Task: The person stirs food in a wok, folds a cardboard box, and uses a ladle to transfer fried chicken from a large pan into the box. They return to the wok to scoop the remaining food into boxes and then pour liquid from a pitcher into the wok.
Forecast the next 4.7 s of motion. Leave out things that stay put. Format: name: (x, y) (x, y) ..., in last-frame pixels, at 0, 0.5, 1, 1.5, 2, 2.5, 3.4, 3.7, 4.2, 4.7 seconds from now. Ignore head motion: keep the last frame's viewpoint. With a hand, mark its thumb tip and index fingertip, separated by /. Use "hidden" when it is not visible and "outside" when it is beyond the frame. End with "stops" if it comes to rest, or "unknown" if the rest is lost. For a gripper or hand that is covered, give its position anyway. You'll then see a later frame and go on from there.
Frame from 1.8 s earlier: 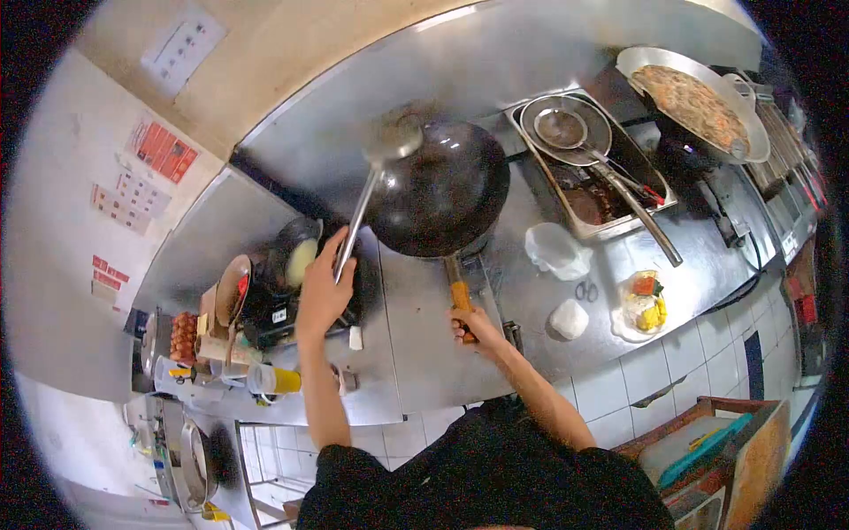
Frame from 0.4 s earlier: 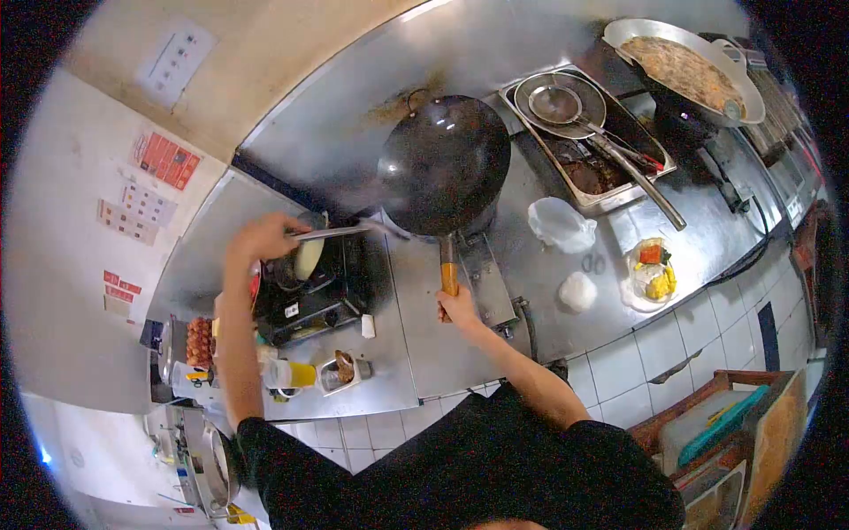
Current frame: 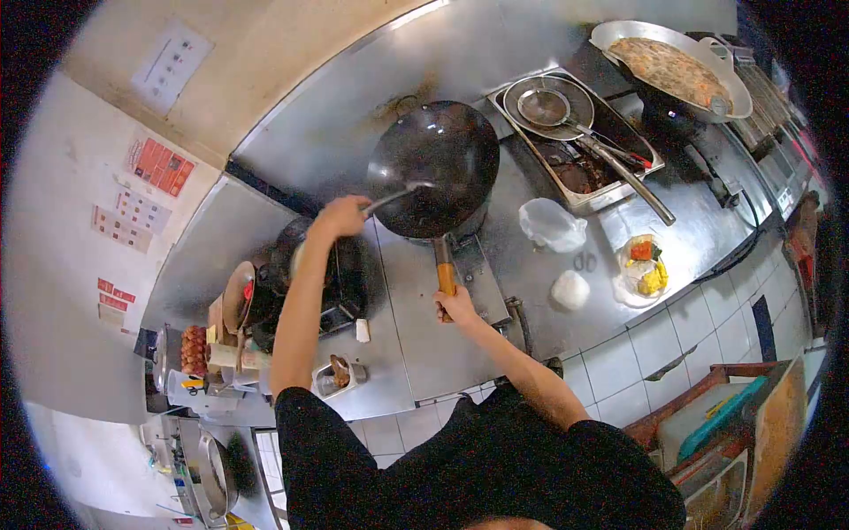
long metal wok spatula: (389, 200) (315, 216) (345, 239) (440, 183) (406, 238) (381, 207) (367, 213) (371, 228) (373, 201) (356, 234)
left hand: (358, 216)/(364, 203) (285, 244)/(290, 226) (312, 256)/(325, 242) (426, 206)/(431, 205) (376, 265)/(390, 244) (361, 240)/(366, 220) (358, 236)/(359, 225) (352, 244)/(356, 233) (375, 224)/(372, 223) (351, 257)/(353, 249)
right hand: (434, 295)/(439, 296) (435, 295)/(440, 295) (458, 288)/(465, 293) (443, 293)/(449, 297) (418, 298)/(424, 301) (419, 298)/(423, 302) (433, 297)/(437, 299) (448, 292)/(454, 293) (429, 298)/(433, 302) (426, 298)/(429, 301)

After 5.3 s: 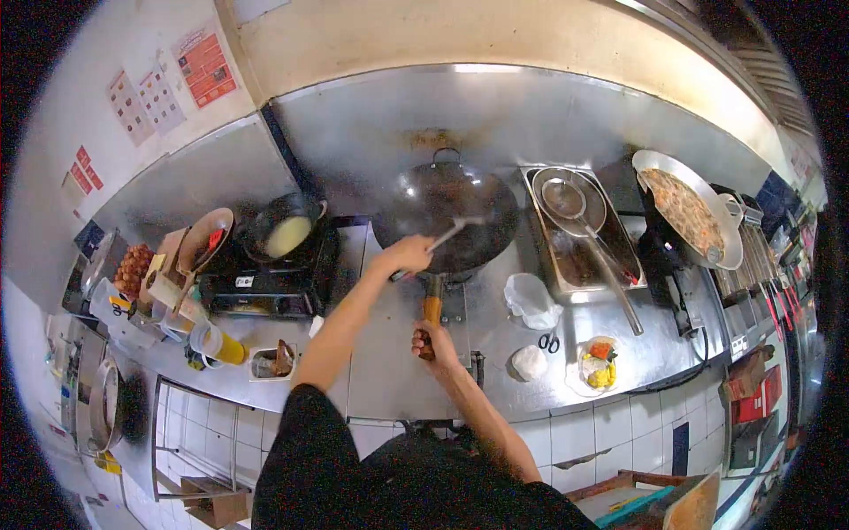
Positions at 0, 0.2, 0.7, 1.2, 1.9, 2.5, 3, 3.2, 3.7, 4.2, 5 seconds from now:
long metal wok spatula: (443, 238) (382, 261) (383, 234) (401, 230) (439, 229) (329, 281) (352, 341) (360, 339) (366, 354) stops
left hand: (427, 254)/(430, 247) (359, 269)/(367, 260) (371, 249)/(372, 242) (394, 250)/(396, 240) (420, 247)/(424, 237) (304, 340)/(299, 324) (353, 377)/(361, 378) (362, 374)/(373, 381) (377, 380)/(384, 391) (348, 412)/(344, 402) (197, 354)/(198, 358)
right hand: (418, 323)/(419, 326) (417, 323)/(418, 326) (417, 322)/(418, 327) (415, 319)/(416, 324) (459, 382)/(454, 384) (457, 377)/(453, 382) (468, 375)/(447, 379) (468, 376)/(448, 380) (461, 378)/(444, 381) (460, 376)/(459, 381) (431, 323)/(436, 323)

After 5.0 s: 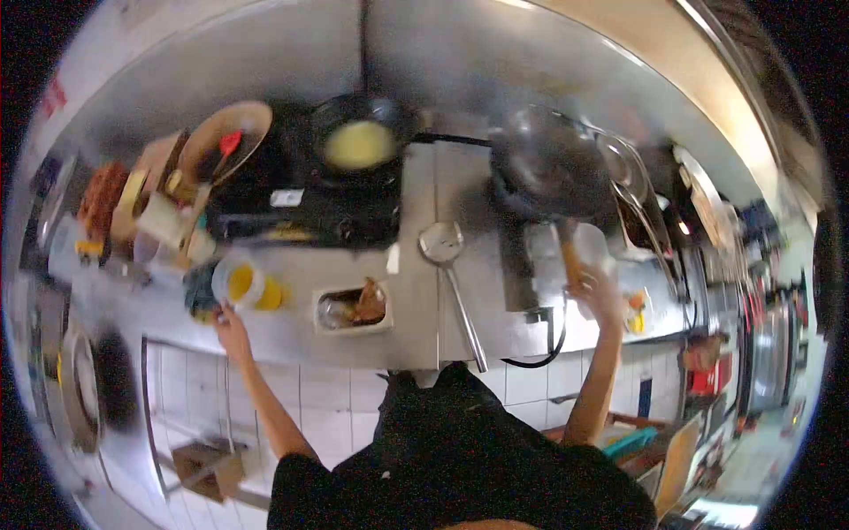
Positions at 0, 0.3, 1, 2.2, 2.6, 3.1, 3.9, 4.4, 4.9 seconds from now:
black wok with wooden handle: (550, 163) (552, 160) (556, 161) (550, 160) (552, 160) (556, 161) (546, 159) (571, 169) (618, 137)
clear plastic pitcher of yellow oil: (248, 286) (248, 287) (456, 131) (533, 122) (537, 123) (552, 115) (373, 110) (224, 302) (249, 315)
left hand: (226, 307)/(222, 311) (224, 295)/(228, 300) (440, 73)/(439, 89) (565, 83)/(543, 92) (569, 85)/(550, 92) (568, 73)/(555, 88) (321, 86)/(321, 97) (185, 315)/(182, 307) (222, 333)/(217, 327)
right hand: (593, 268)/(577, 266) (553, 259)/(558, 264) (561, 258)/(559, 261) (552, 259)/(552, 255) (557, 259)/(556, 256) (565, 258)/(560, 259) (578, 261)/(580, 264) (630, 244)/(632, 248) (616, 267)/(619, 267)

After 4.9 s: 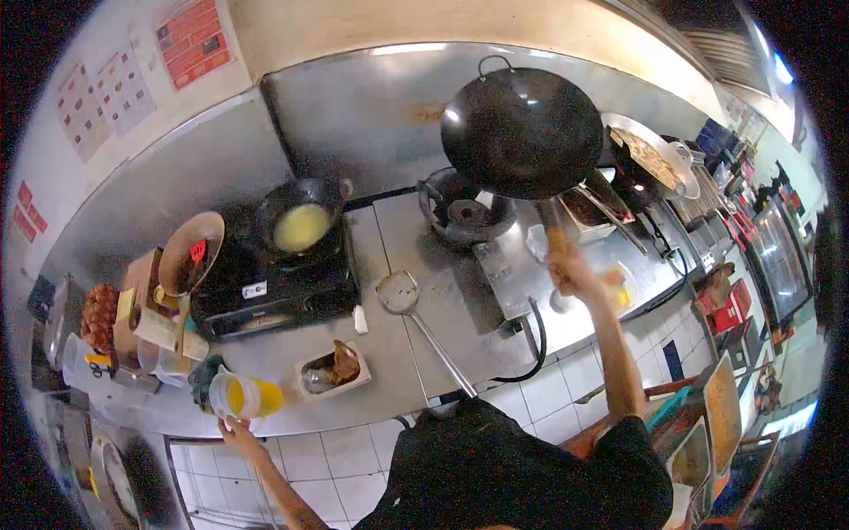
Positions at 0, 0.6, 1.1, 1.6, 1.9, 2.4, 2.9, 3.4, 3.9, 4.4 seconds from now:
black wok with wooden handle: (521, 134) (500, 120) (498, 180) (560, 238) (628, 303) (649, 410) (630, 433) (674, 419) (725, 384) (743, 298)
clear plastic pitcher of yellow oil: (245, 396) (257, 387) (259, 388) (262, 381) stops
left hand: (225, 414)/(221, 412) (241, 404)/(235, 406) (242, 406)/(236, 406) (241, 392)/(237, 395) (244, 397)/(236, 404) unknown
right hand: (547, 256)/(552, 254) (530, 259)/(525, 256) (556, 273)/(548, 275) (627, 363)/(615, 364) (646, 433)/(636, 431) (641, 487)/(639, 492) (617, 483)/(612, 488) (634, 482)/(631, 488) (659, 470)/(659, 473) (674, 407)/(678, 404)

